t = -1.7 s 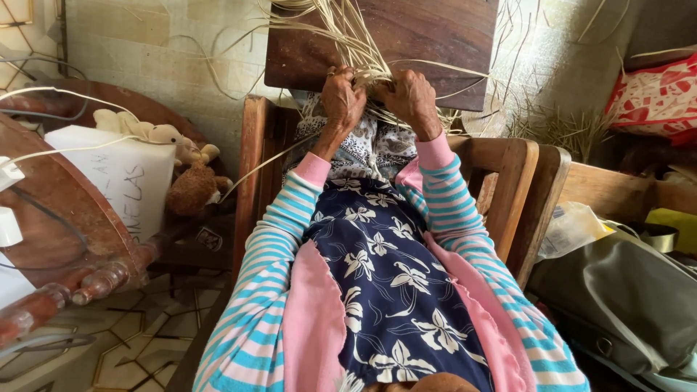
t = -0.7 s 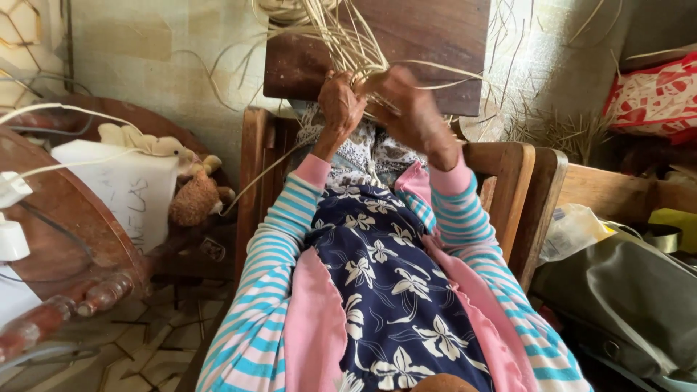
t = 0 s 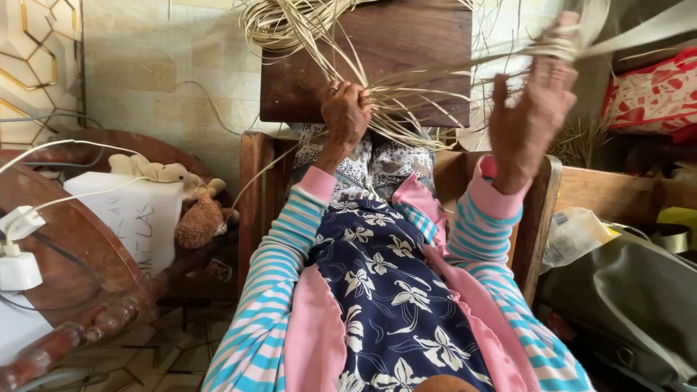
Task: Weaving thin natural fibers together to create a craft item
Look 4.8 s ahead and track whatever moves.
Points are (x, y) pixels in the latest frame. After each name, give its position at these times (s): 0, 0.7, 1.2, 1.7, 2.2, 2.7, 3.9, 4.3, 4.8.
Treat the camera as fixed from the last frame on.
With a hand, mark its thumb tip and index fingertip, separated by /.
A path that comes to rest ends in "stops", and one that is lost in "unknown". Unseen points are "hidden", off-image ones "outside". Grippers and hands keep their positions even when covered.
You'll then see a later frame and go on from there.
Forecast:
woven fiber piece with long loose spokes: (357, 98) (350, 95) (349, 105) (339, 100) (350, 98) stops
single long pale fiber strand: hidden hidden hidden hidden hidden outside outside outside (450, 138)
left hand: (365, 94)/(361, 97) (359, 89)/(353, 85) (323, 58)/(327, 67) (164, 13)/(141, 9) outside outside outside (524, 12)/outside (276, 147)/(270, 153)
right hand: (500, 72)/(537, 35) (341, 148)/(368, 92) (351, 121)/(372, 82) (429, 101)/(451, 80) outside outside (632, 65)/(695, 27) (553, 71)/(526, 12) (668, 157)/(666, 146)

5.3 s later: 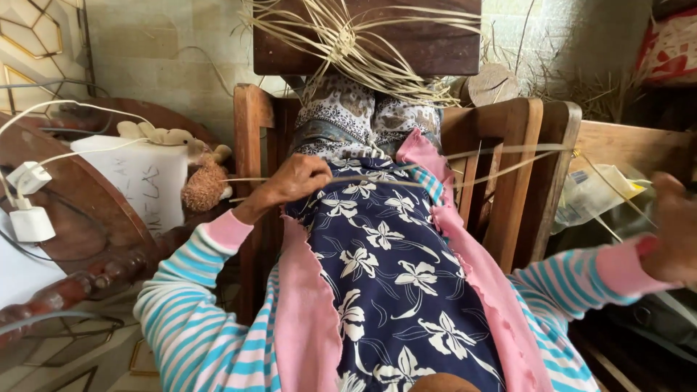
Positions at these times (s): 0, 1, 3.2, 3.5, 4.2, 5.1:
single long pale fiber strand: (436, 185) (347, 151) (324, 1) outside (375, 5) outside
left hand: (329, 180)/(330, 179) (332, 172)/(329, 175) (209, 64)/(216, 62) (37, 57)/(50, 75) (377, 41)/(382, 35) (349, 8)/(355, 11)

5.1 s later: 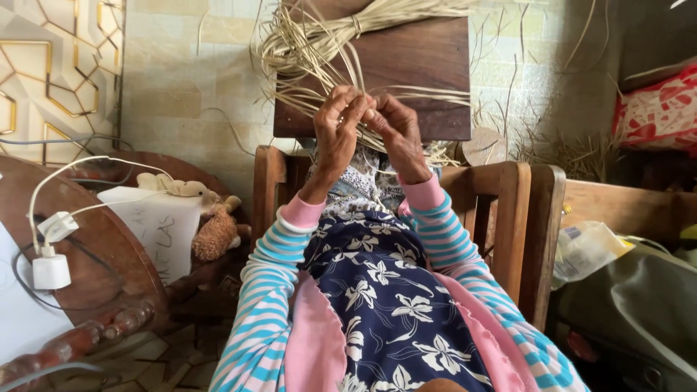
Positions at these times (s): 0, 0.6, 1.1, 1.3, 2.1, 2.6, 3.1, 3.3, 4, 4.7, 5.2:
single long pale fiber strand: (355, 71) (258, 60) (163, 78) (332, 54) (386, 62) (372, 56) (362, 56) (359, 54) (510, 37) (380, 57) (408, 74)
left hand: (366, 88)/(371, 90) (270, 72)/(276, 78) outside (320, 53)/(319, 77) (382, 98)/(383, 98) (346, 112)/(344, 122) (322, 98)/(322, 110) (313, 107)/(313, 111) (109, 9)/(119, 1) (371, 110)/(370, 108) (329, 110)/(335, 116)
right hand: (361, 108)/(361, 112) (335, 97)/(336, 105) (383, 93)/(387, 103) (345, 110)/(336, 100) (387, 84)/(391, 87) (468, 61)/(475, 63) (495, 61)/(492, 64) (494, 64)/(490, 66) (517, 79)/(524, 75) (377, 111)/(381, 92) (501, 32)/(496, 21)

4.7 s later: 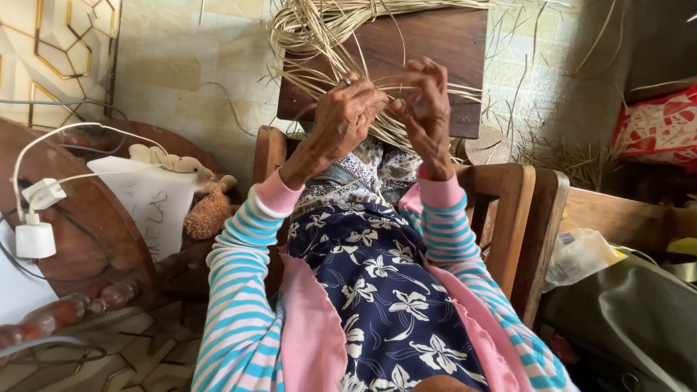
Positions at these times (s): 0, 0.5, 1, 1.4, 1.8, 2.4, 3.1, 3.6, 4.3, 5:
woven fiber piece with long loose spokes: (368, 103) (368, 103) (348, 106) (353, 103) (353, 98) (355, 95) (355, 96) (353, 97) (357, 99) (347, 103)
single long pale fiber strand: (399, 44) (425, 65) (422, 69) (442, 38) (441, 36) (446, 38) (449, 42) (448, 43) (448, 44) hidden
left hand: (383, 99)/(382, 96) (339, 95)/(344, 102) (344, 106)/(342, 108) (337, 115)/(334, 124) (346, 102)/(341, 107) (342, 96)/(340, 94) (346, 95)/(338, 104) (334, 100)/(339, 104) (347, 99)/(348, 102) (347, 100)/(347, 106)
right hand: (391, 100)/(397, 81) (525, 29)/(523, 16) (348, 100)/(350, 101) (362, 80)/(368, 81) (357, 82)/(366, 79) (366, 78)/(375, 81) (370, 78)/(373, 82) (368, 79)/(373, 84) (368, 81)/(372, 84) (341, 94)/(341, 97)

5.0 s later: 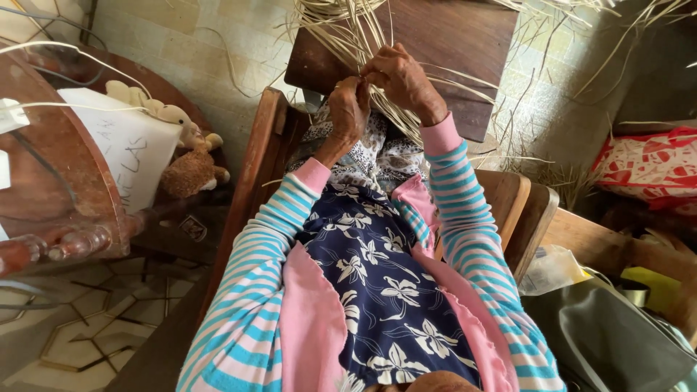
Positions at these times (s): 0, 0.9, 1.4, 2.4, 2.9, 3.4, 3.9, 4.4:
right hand: (365, 72)/(363, 75) (366, 91)/(376, 92) (370, 100)/(370, 98) (371, 82)/(377, 96) (367, 85)/(368, 81) (364, 96)/(367, 91) (376, 88)/(386, 103) (375, 88)/(394, 101)

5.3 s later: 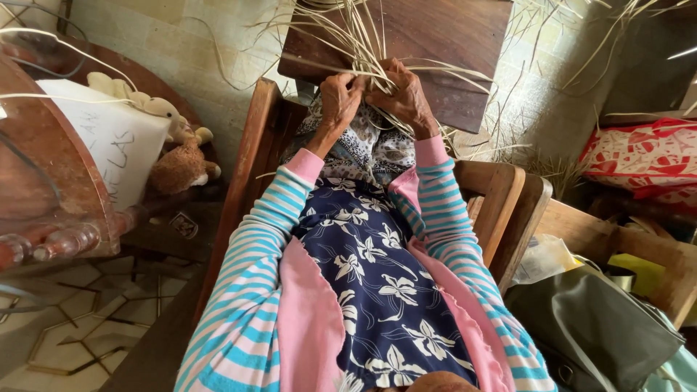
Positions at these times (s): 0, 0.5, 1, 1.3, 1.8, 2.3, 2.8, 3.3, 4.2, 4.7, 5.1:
left hand: (369, 74)/(360, 88) (367, 76)/(359, 90) (361, 88)/(361, 95) (375, 80)/(366, 76) (368, 84)/(364, 83) (360, 80)/(358, 94) (369, 78)/(360, 86) (367, 80)/(364, 94) (360, 79)/(360, 91) (364, 78)/(361, 77) (357, 80)/(366, 81)
right hand: (364, 96)/(368, 88) (375, 89)/(393, 100) (365, 73)/(377, 84) (368, 73)/(380, 79) (370, 84)/(371, 80) (385, 77)/(395, 77) (376, 90)/(398, 104) (367, 75)/(369, 81) (382, 80)/(391, 83) (369, 86)/(397, 102) (378, 90)/(396, 105)

